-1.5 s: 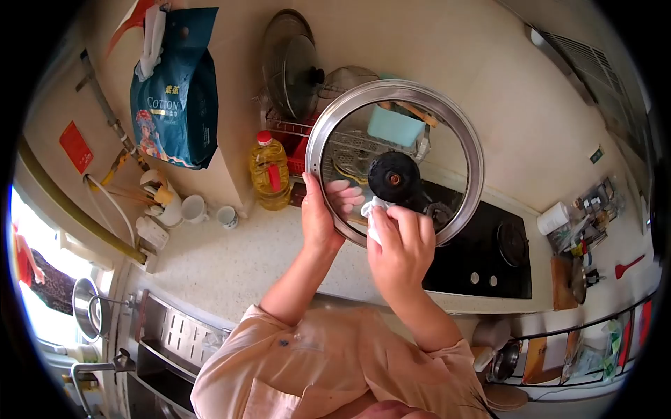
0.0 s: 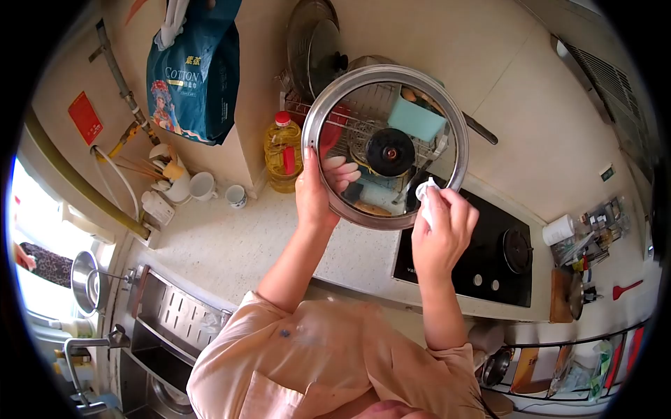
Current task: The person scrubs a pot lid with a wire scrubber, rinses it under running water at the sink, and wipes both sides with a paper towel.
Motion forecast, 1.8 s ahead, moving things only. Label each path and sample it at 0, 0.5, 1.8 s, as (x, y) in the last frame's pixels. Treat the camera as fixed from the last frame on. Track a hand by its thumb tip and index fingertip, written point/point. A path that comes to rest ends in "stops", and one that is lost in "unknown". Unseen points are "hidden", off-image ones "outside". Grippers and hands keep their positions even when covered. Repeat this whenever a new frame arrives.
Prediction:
glass pot lid with steel rim: (385, 147) (395, 166) (394, 175)
white paper towel: (427, 198) (380, 202) (380, 196)
left hand: (301, 149)/(339, 161) (313, 162)/(344, 172) (329, 174)/(354, 186)
right hand: (429, 205)/(433, 187) (349, 233)/(356, 197) (396, 186)/(395, 168)

